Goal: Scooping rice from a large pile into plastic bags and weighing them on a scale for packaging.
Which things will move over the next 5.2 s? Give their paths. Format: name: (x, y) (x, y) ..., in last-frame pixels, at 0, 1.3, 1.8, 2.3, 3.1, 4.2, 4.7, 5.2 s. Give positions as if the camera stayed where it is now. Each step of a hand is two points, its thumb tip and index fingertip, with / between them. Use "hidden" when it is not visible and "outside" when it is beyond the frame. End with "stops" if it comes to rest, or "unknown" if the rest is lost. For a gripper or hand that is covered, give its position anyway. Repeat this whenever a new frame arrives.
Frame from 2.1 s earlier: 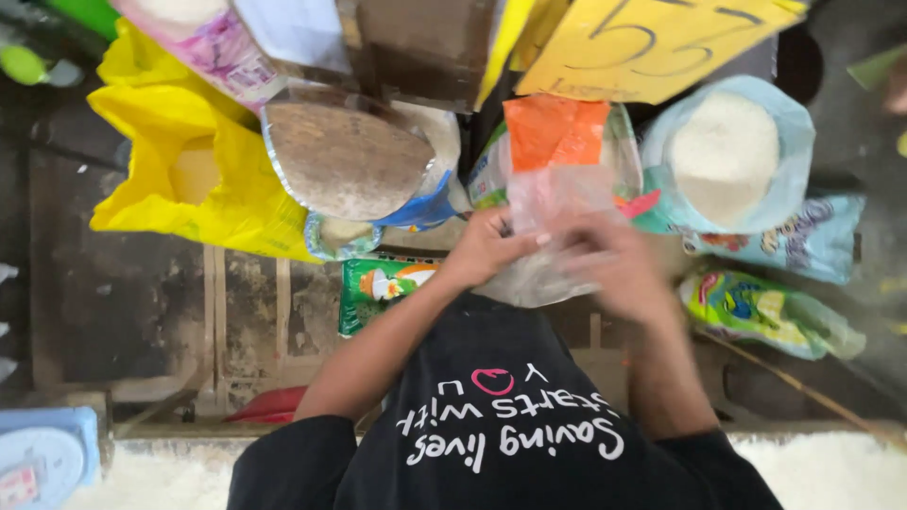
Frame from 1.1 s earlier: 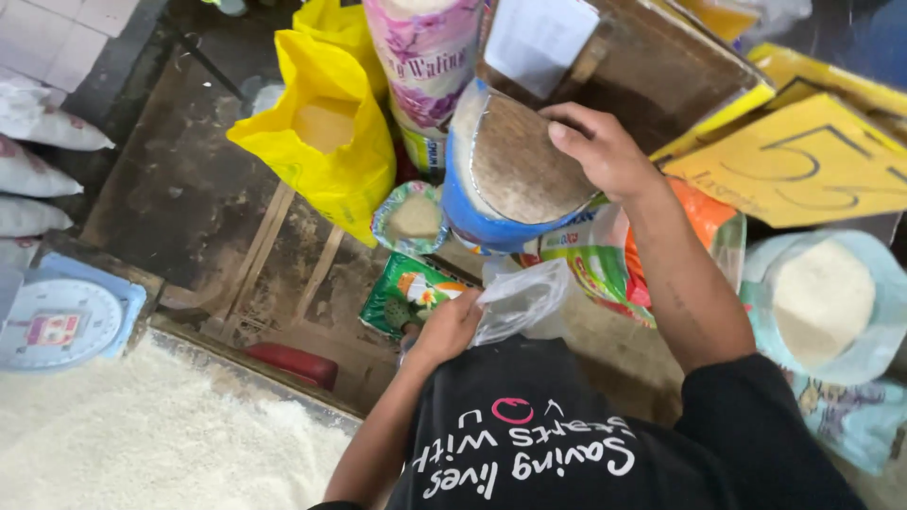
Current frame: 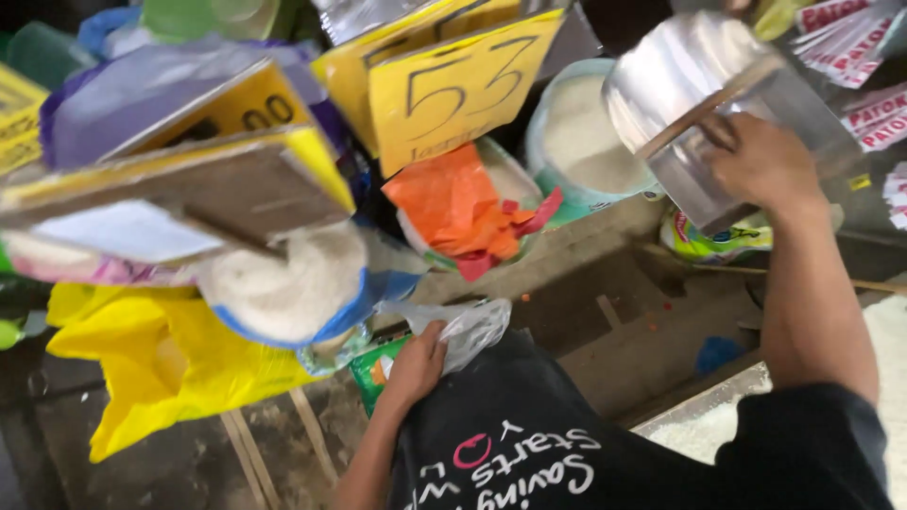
clear plastic rice bag: (465, 329) (438, 318) (461, 250) (405, 278) (483, 279) (421, 353) (314, 441) outside
metal rice scoop: (723, 116) (615, 160) (636, 277) (506, 322) (706, 153) (615, 170) (434, 306) (208, 476)
left hand: (444, 344)/(446, 331) (402, 312)/(404, 295) (437, 240)/(438, 248) (445, 293)/(452, 265) (441, 272)/(458, 277) (375, 359)/(385, 360) (258, 505)/(262, 494) outside
right hand: (706, 151)/(724, 141) (606, 193)/(617, 205) (648, 297)/(660, 270) (487, 339)/(483, 311) (669, 150)/(651, 153) (631, 207)/(647, 180) unknown

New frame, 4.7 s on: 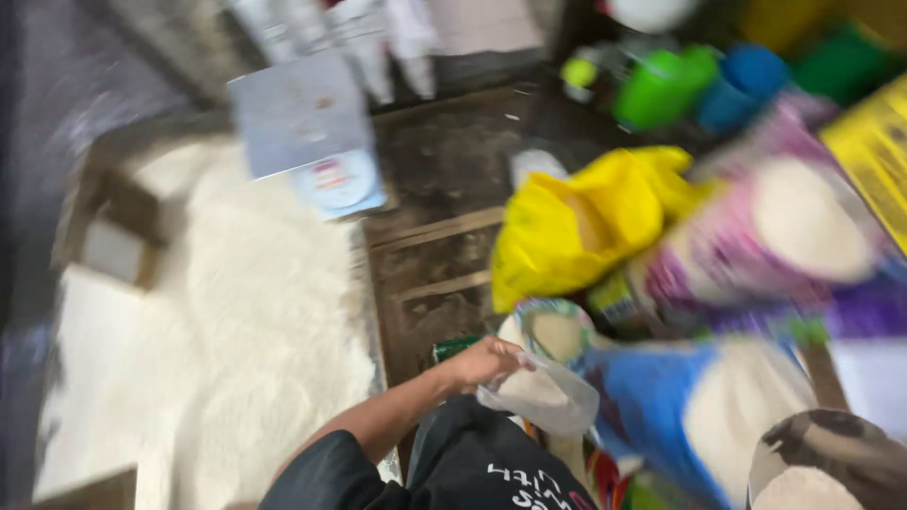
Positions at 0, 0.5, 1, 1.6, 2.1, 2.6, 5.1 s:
clear plastic rice bag: (541, 392) (359, 116) (304, 83) (313, 89) (310, 102) (309, 127) (309, 127)
metal rice scoop: outside (602, 356) (491, 149) (348, 86) (356, 106) (525, 297) hidden
left hand: (520, 357)/(529, 362) (298, 80)/(316, 79) (256, 88)/(254, 113) (266, 77)/(272, 83) (259, 89)/(268, 99) (305, 232)/(319, 236) (412, 420)/(419, 422)

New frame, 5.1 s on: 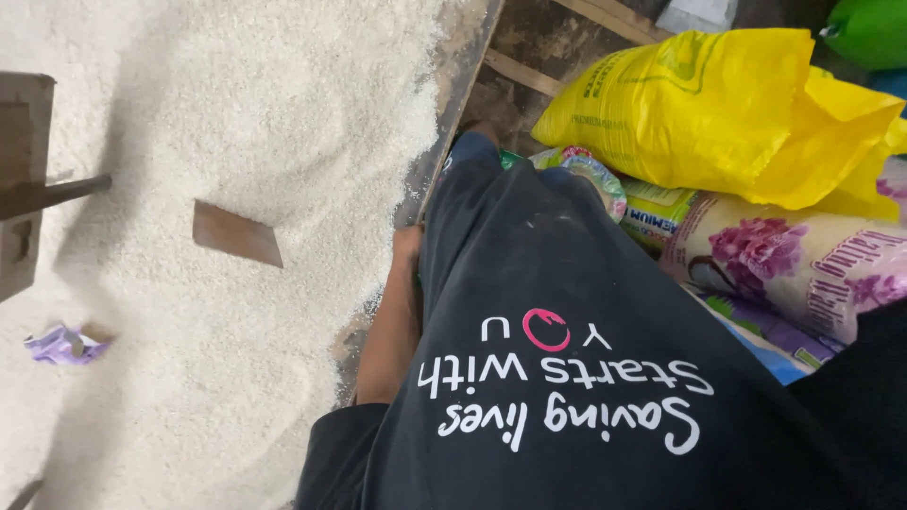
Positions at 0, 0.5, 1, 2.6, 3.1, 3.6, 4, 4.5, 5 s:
left hand: (420, 220)/(423, 224) (425, 213)/(428, 221) (427, 222)/(422, 234) (519, 200)/(519, 195) outside/(528, 2) outside outside unknown

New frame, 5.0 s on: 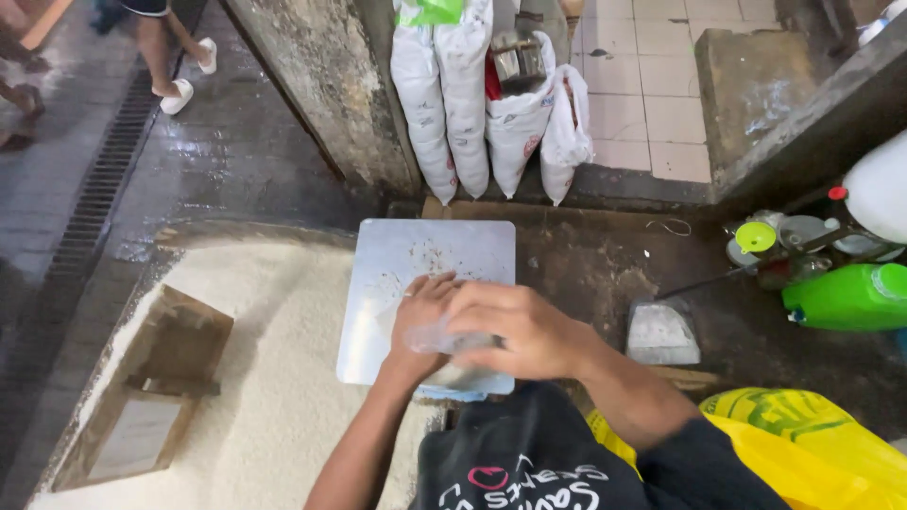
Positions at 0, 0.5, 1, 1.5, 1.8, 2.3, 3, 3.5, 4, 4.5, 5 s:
clear plastic rice bag: (453, 354) (457, 347) (457, 343) (432, 326) (428, 340) (454, 337) (466, 338) (469, 313) (464, 297) stops
green plastic carrier bag: (432, 11) (432, 11) (432, 11) (432, 11) (432, 11) (432, 11) (432, 11) (432, 11) (432, 11) (432, 11) outside
left hand: (476, 316)/(465, 287) (479, 311)/(480, 293) (458, 323)/(466, 319) (469, 320)/(465, 328) (454, 304)/(460, 302) (462, 317)/(459, 314) (450, 298)/(455, 302) (463, 272)/(476, 269) (545, 114)/(530, 119) (468, 53)/(465, 66) outside/(505, 1)
right hand: (441, 365)/(431, 339) (449, 346)/(440, 319) (472, 323)/(474, 312) (418, 299)/(418, 299) (429, 346)/(422, 328) (467, 307)/(465, 307) (469, 302)/(456, 287) (481, 233)/(481, 242) (670, 164)/(665, 170) (700, 141)/(692, 152) (625, 14)/(627, 12)

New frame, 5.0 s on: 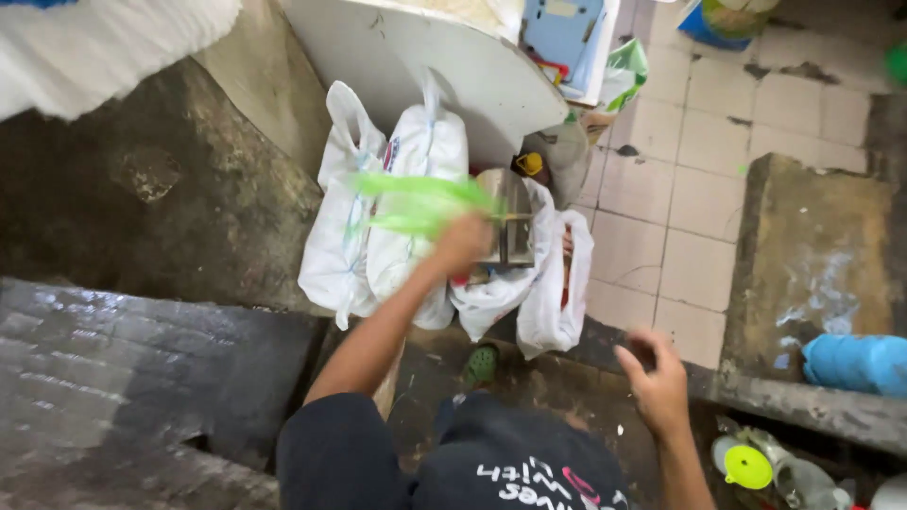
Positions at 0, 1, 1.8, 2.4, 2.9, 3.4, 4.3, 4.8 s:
green plastic carrier bag: (422, 204) (758, 356) (599, 494) outside outside outside outside outside
left hand: (467, 217)/(470, 217) (681, 326)/(685, 306) outside outside outside outside outside outside
right hand: (624, 350)/(630, 337) (814, 317)/(826, 302) (607, 459)/(621, 453) outside outside outside outside outside

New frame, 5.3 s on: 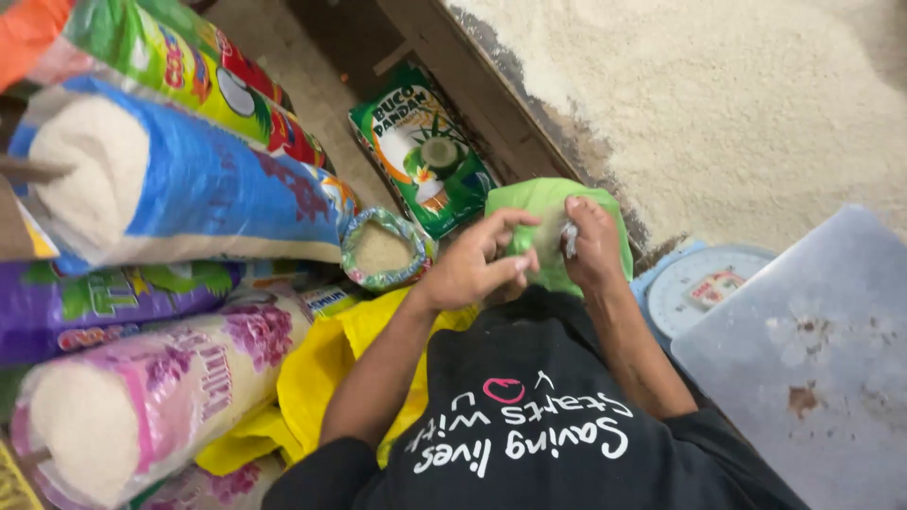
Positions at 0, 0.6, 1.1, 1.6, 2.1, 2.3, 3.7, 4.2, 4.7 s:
clear plastic rice bag: (553, 244) (582, 130) hidden hidden hidden hidden hidden hidden hidden
green plastic carrier bag: (560, 227) (579, 136) outside outside outside outside hidden hidden hidden
left hand: (521, 253)/(530, 211) (584, 63)/(587, 69) outside outside outside outside outside unknown
right hand: (570, 202)/(571, 215) (600, 167)/(623, 159) outside outside outside outside outside (758, 61)/(773, 29) (617, 372)/(614, 360)

